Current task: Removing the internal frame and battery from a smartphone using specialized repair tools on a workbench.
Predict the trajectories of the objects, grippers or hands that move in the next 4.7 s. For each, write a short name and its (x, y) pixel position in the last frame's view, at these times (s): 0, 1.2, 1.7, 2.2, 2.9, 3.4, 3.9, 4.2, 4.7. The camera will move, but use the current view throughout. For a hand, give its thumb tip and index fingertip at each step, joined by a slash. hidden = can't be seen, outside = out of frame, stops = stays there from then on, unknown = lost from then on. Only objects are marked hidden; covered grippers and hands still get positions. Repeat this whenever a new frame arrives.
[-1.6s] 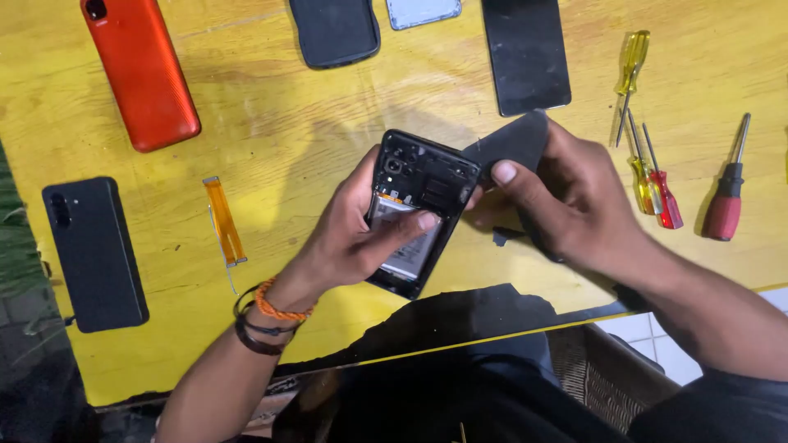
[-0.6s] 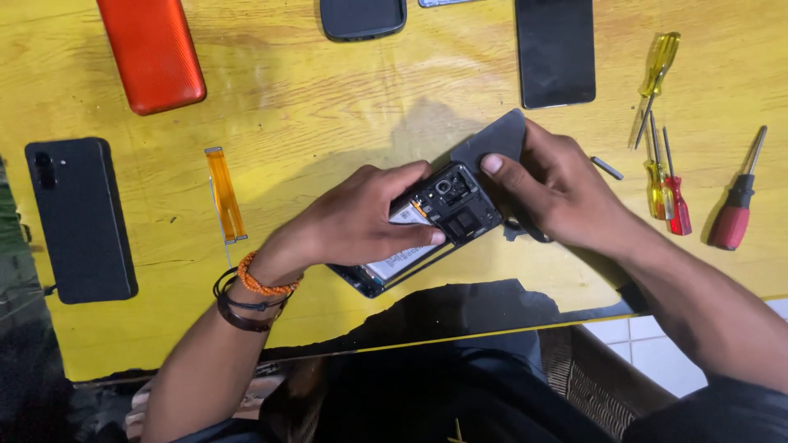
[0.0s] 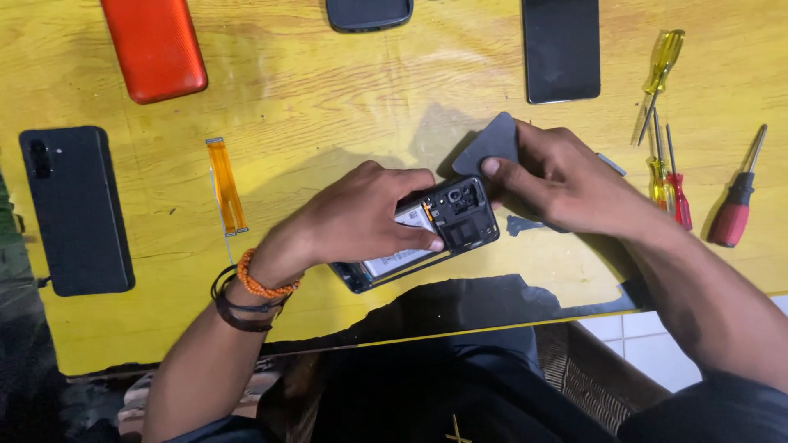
opened smartphone body with battery: (412, 234) (416, 186) (444, 110) (395, 106) (386, 110) (383, 111) (418, 140) (377, 112) (376, 116)
black phone internal frame: (412, 234) (416, 186) (444, 110) (395, 106) (386, 110) (383, 111) (418, 140) (377, 112) (376, 116)
dark gray plastic scraper: (502, 164) (510, 192) (574, 140) (547, 185) (527, 191) (525, 195) (532, 196) (550, 197) (540, 198)
left hand: (438, 243)/(424, 220) (405, 188)/(393, 174) (419, 149)/(404, 98) (387, 113)/(391, 100) (376, 123)/(359, 113) (380, 125)/(374, 102) (411, 155)/(399, 126) (375, 131)/(356, 105) (372, 139)/(328, 152)
right hand: (485, 170)/(490, 182) (455, 205)/(461, 183) (519, 146)/(531, 133) (525, 177)/(504, 168) (503, 188)/(466, 202) (503, 188)/(469, 191) (513, 187)/(505, 189) (524, 190)/(512, 190) (513, 191)/(499, 197)

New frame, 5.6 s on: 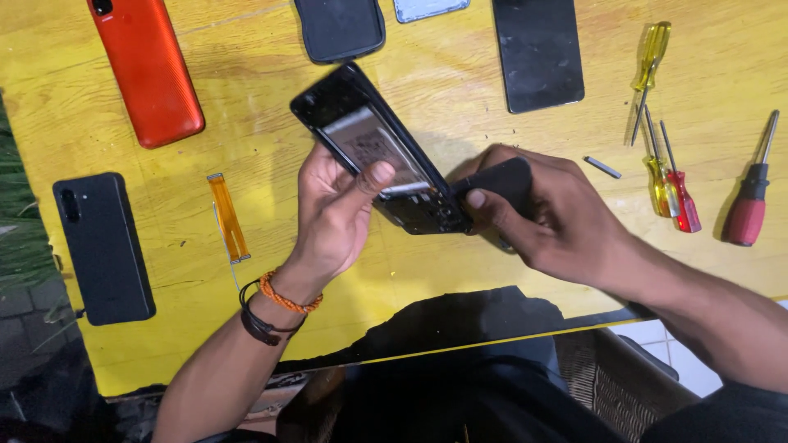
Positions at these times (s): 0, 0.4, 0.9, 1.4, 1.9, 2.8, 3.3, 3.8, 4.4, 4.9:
opened smartphone body with battery: (384, 154) (418, 184) (447, 204) (396, 172) (364, 179) (366, 198) (366, 217) (359, 223) (348, 244) (348, 244)
black phone internal frame: (382, 154) (412, 183) (440, 204) (397, 163) (389, 159) (397, 179) (397, 197) (398, 195) (406, 202) (446, 191)
dark gray plastic scraper: (502, 199) (512, 187) (533, 171) (601, 100) (512, 230) (505, 246) (507, 243) (505, 241) (505, 252) (511, 249)
left hand: (390, 169)/(376, 133) (423, 193)/(416, 153) (451, 213)/(443, 169) (410, 187)/(397, 147) (398, 170)/(390, 137) (404, 188)/(358, 116) (364, 174)/(353, 133) (371, 168)/(369, 127) (383, 172)/(392, 133) (398, 183)/(403, 130)
right hand: (471, 202)/(476, 215) (482, 190)/(481, 205) (494, 161)/(507, 176) (567, 79)/(562, 98) (477, 237)/(475, 217) (470, 258)/(476, 208) (474, 256)/(485, 201) (469, 250)/(478, 198) (468, 227)/(474, 189) (488, 150)/(484, 110)

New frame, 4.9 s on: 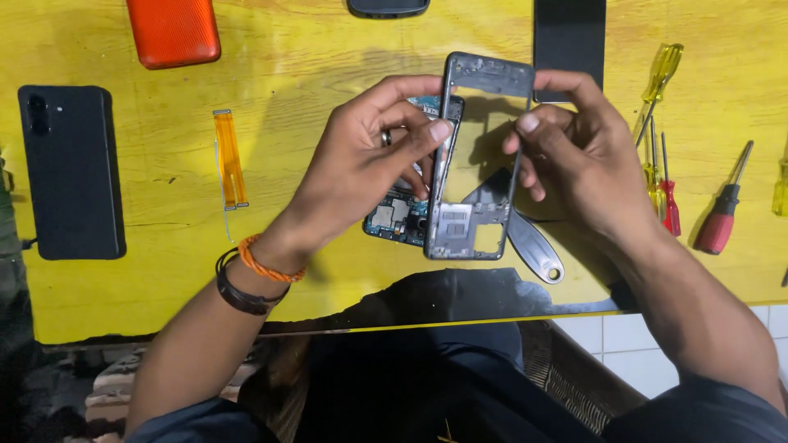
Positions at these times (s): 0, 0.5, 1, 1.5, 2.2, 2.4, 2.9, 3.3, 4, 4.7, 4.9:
opened smartphone body with battery: (406, 182) (425, 156) (402, 139) stops
black phone internal frame: (479, 158) (553, 115) (689, 53) (584, 147) (575, 125) (570, 122) (579, 129) (577, 128) (573, 117) (569, 81) (583, 78)
left hand: (446, 135)/(449, 88) (442, 159)/(409, 66) (460, 109)/(473, 91) (559, 96)/(579, 98) (546, 117)/(552, 88) (545, 118)/(549, 87) (546, 121)/(557, 98) (543, 123)/(555, 102) (540, 123)/(548, 95) (535, 124)/(536, 64) (519, 156)/(545, 78)
right hand: (525, 124)/(525, 86) (616, 75)/(636, 39) outside (631, 208)/(627, 193) (725, 28)/(732, 16) (645, 48)/(639, 27) (665, 53)/(640, 38) (648, 79)/(637, 40) (656, 115)/(649, 33) (589, 159)/(574, 107) (599, 153)/(588, 99)

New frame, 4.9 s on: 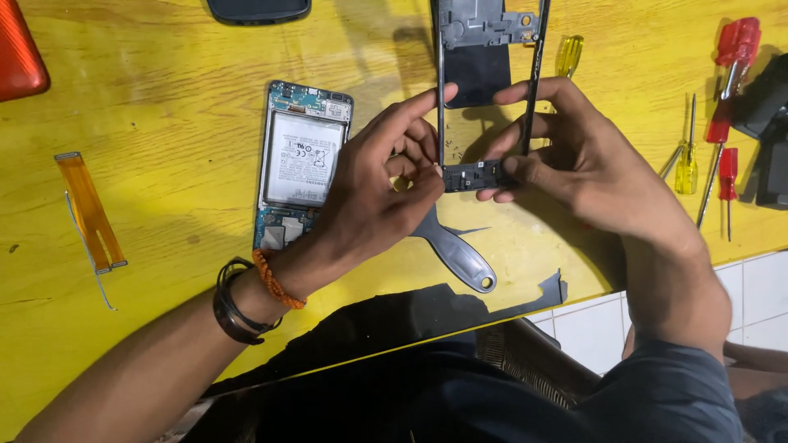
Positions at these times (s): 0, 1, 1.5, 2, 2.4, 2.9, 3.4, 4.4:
black phone internal frame: (489, 86) (481, 88) (470, 80) (461, 77) (466, 69) (450, 163) (424, 157) (409, 144)
yellow-handled screwdriver: (566, 64) (566, 64) (565, 78) (633, 69) (576, 118) (615, 113) (672, 106) (570, 109)
left hand: (435, 175)/(449, 90) (440, 156)/(455, 107) (443, 137)/(458, 101) (446, 137)/(458, 99) (447, 148)/(446, 120) (455, 238)/(516, 112) (489, 209)/(479, 94) (482, 188)/(454, 78)
right hand: (516, 163)/(498, 107) (509, 167)/(496, 109) (551, 72)/(594, 53) (654, 86)/(617, 53) (528, 117)/(534, 127) (526, 181)/(523, 168) (645, 120)/(668, 64) (569, 113)/(555, 100)

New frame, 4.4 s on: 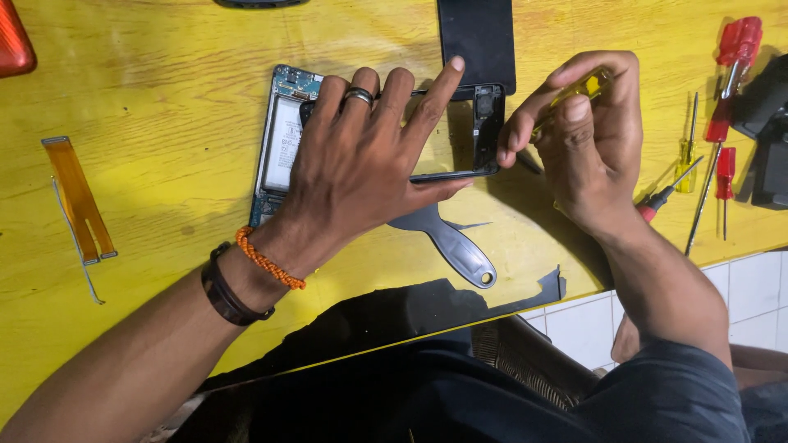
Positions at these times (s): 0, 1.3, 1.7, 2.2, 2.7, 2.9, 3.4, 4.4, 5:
black phone internal frame: (406, 133) (407, 137) (411, 132) (418, 135) (506, 51) (511, 49) (513, 51) (440, 95) (456, 199)
yellow-handled screwdriver: (573, 98) (539, 164) (613, 78) (553, 117) hidden hidden hidden hidden (695, 111)
left hand: (480, 180)/(455, 63) (475, 190)/(449, 70) (488, 182)/(458, 63) (490, 188)/(463, 64) (426, 107)/(382, 31) (427, 109)/(371, 7) (433, 116)/(384, 6) (341, 43)/outside (442, 138)/(465, 69)
right hand: (574, 101)/(559, 87) (503, 168)/(528, 141) (593, 86)/(594, 78) (517, 120)/(523, 115) (625, 47)/(635, 48) (630, 46)/(640, 46) (635, 49)/(645, 48) (474, 223)/(480, 221) (768, 138)/(741, 73)

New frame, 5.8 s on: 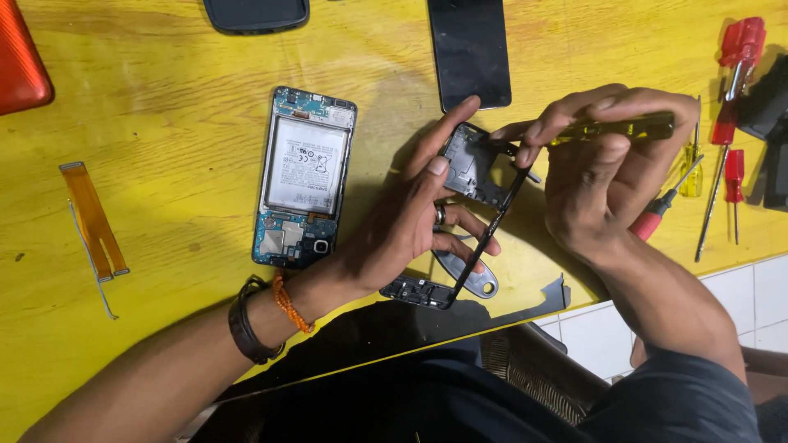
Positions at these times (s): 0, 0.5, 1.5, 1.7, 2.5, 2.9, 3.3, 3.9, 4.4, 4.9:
black phone internal frame: (456, 218) (455, 218) (459, 223) (461, 223) (464, 229) (467, 238) (475, 247) (476, 248) (460, 219) (453, 198)
yellow-handled screwdriver: (591, 130) (583, 127) (564, 88) (521, 117) (515, 121) (517, 128) (521, 142) (526, 148) (533, 117) (558, 94)
left hand: (442, 163)/(473, 101) (443, 163)/(472, 103) (447, 167)/(483, 105) (448, 171)/(484, 108) (456, 178)/(495, 114) (462, 184)/(505, 121) (456, 188)/(510, 126) (456, 190)/(515, 134) (430, 162)/(474, 93) (421, 141)/(459, 74)
right hand: (618, 133)/(605, 110) (605, 132)/(600, 107) (551, 106)/(537, 105) (509, 132)/(484, 137) (504, 142)/(488, 146) (514, 148)/(496, 155) (518, 169)/(496, 180) (520, 170)/(490, 171) (534, 142)/(511, 145) (536, 98)/(527, 128)

